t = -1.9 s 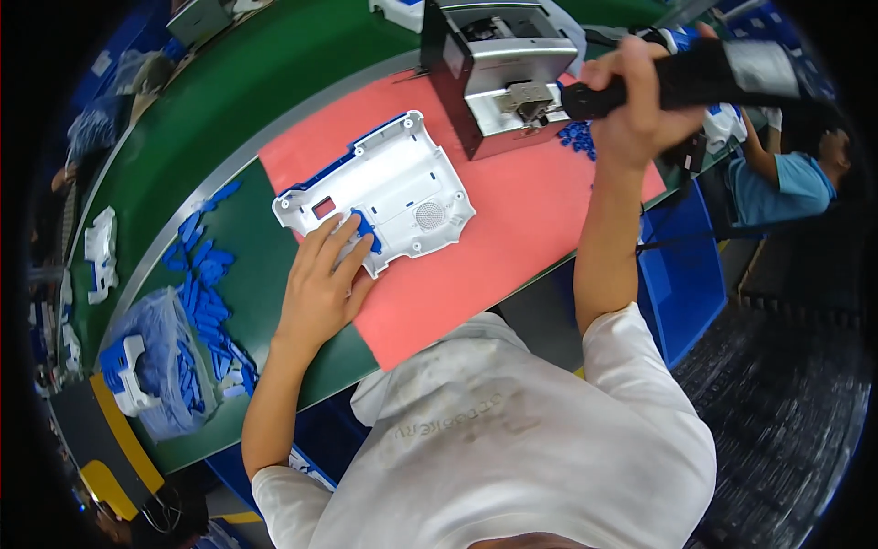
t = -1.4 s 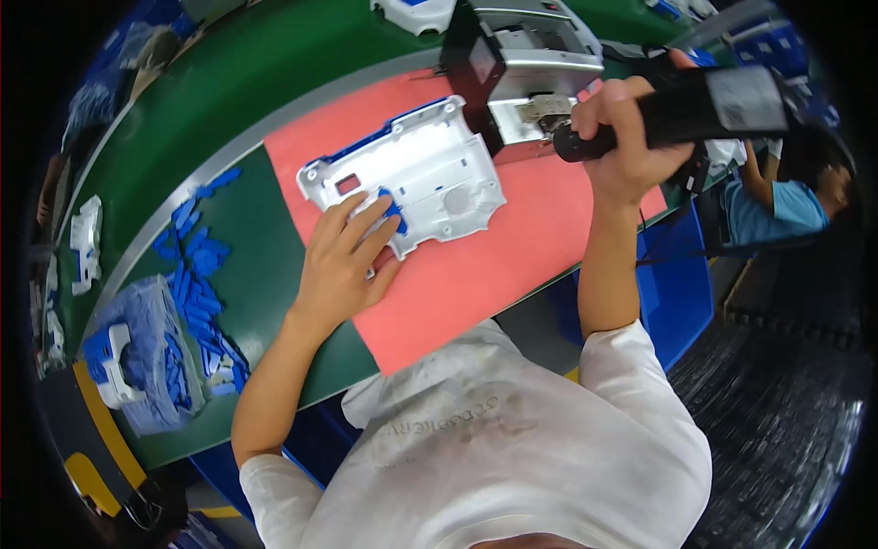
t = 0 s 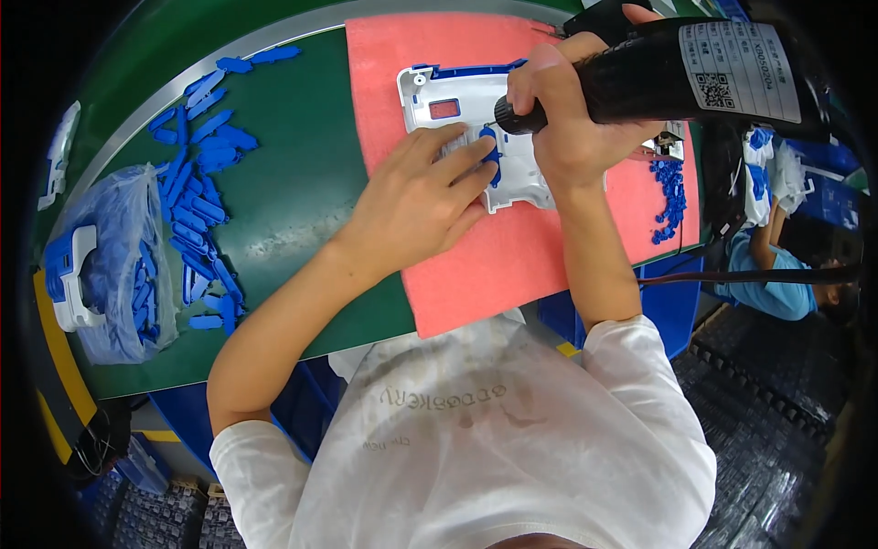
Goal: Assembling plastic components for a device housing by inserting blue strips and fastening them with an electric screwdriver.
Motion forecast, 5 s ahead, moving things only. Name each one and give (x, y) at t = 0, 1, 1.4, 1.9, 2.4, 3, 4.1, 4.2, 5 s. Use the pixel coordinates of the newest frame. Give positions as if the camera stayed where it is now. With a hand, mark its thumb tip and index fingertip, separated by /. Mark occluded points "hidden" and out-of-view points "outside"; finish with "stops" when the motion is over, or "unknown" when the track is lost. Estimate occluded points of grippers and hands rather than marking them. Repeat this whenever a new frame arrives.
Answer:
white plastic housing with blue trim: (480, 126) (509, 130) (511, 129) (491, 125) (498, 126) (511, 127) (509, 128) (508, 127) (489, 118)
black electric screwdriver: (658, 75) (791, 183) (775, 202) (685, 120) (700, 140) (820, 235) (786, 176) (781, 177) (680, 112)
left hand: (471, 204)/(485, 172) (456, 203)/(475, 165) (458, 201)/(478, 163) (469, 203)/(481, 169) (467, 200)/(482, 165) (453, 204)/(478, 168) (458, 202)/(479, 167) (456, 203)/(477, 167) (470, 203)/(500, 150)
right hand: (540, 51)/(625, 6) (747, 124)/(784, 126) (714, 129)/(715, 154) (562, 93)/(644, 43) (623, 93)/(660, 87) (811, 182)/(807, 190) (744, 132)/(787, 131) (732, 128)/(780, 124) (562, 88)/(640, 29)

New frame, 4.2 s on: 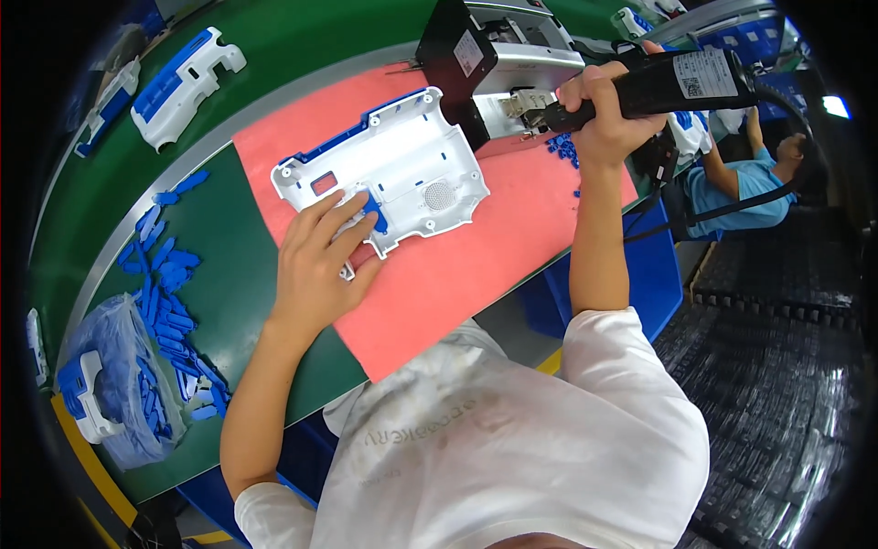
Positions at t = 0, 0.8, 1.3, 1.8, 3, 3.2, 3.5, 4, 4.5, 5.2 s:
white plastic housing with blue trim: (386, 176) (379, 164) (376, 167) (385, 169) (377, 159) (378, 160) (369, 162) (376, 167) (375, 151) (392, 154)
black electric screwdriver: (656, 86) (481, 88) (470, 102) (655, 131) (454, 98) (456, 115) (465, 129) (641, 70) (523, 137) (496, 160)
left hand: (368, 257)/(370, 221) (375, 254)/(379, 200) (376, 256)/(375, 205) (372, 259)/(376, 210) (379, 259)/(365, 203) (379, 257)/(365, 204) (381, 256)/(368, 205) (373, 256)/(368, 210) (381, 253)/(388, 217) (383, 255)/(379, 223)
right hand: (586, 70)/(636, 35) (374, 134)/(412, 42) (359, 154)/(386, 112) (567, 96)/(586, 79) (352, 152)/(380, 74) (347, 168)/(372, 109) (356, 171)/(387, 104) (594, 56)/(629, 34) (396, 175)/(447, 85) (382, 193)/(411, 134)

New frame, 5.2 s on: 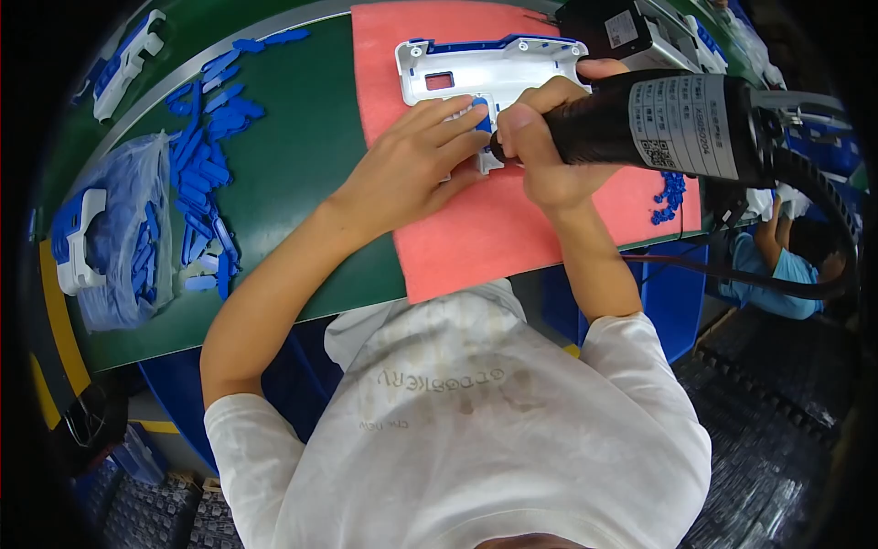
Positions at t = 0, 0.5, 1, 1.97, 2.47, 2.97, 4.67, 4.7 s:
white plastic housing with blue trim: (491, 93) (482, 88) outside outside stops
black electric screwdriver: (638, 124) (706, 142) (768, 173) (737, 68) stops
white plastic housing with blue trim: (126, 66) (126, 66) (126, 66) hidden (466, 137) (468, 124) (463, 141) (464, 139)
blue plastic strip: hidden hidden hidden hidden hidden (249, 110) (443, 159) (443, 157)
left hand: (469, 174)/(480, 140) (463, 159)/(463, 130) outside unknown
right hand: (514, 104)/(579, 61) (617, 109)/(641, 101) (696, 122)/(748, 98) (670, 174)/(715, 164) (636, 145)/(643, 145) (574, 169)/(557, 155) (575, 98)/(619, 77) (629, 92)/(694, 94)

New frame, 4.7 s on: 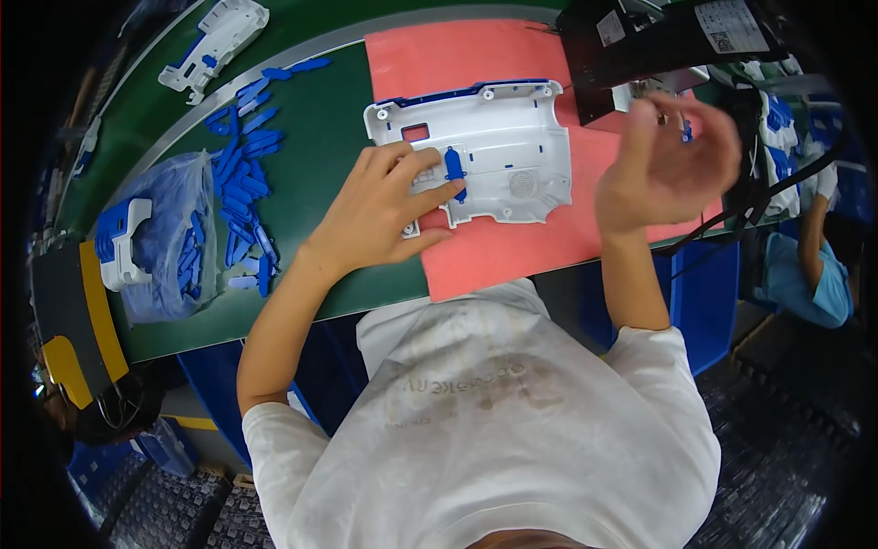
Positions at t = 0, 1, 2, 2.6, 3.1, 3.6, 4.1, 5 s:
black electric screwdriver: (686, 38) (777, 128) (555, 15) (534, 33) (517, 57) (649, 59) (758, 104) (663, 100)
white plastic housing with blue trim: (473, 154) (501, 120) (493, 121) (490, 127) (492, 130) (491, 121) (503, 118) (495, 118)
blue plastic strip: (454, 172) (481, 147) stops
left hand: (442, 235)/(456, 188) (464, 192)/(483, 153) (482, 193)/(489, 157) (477, 187)/(488, 153) (477, 187)/(488, 154) (477, 179)/(492, 147) (462, 186)/(478, 147) (473, 186)/(482, 151)
right hand: (608, 96)/(669, 88) (719, 88)/(743, 83) (495, 47)/outside (478, 53)/(499, 15) (475, 63)/outside (605, 48)/(599, 34) (711, 85)/(736, 80) (597, 84)/(655, 52)

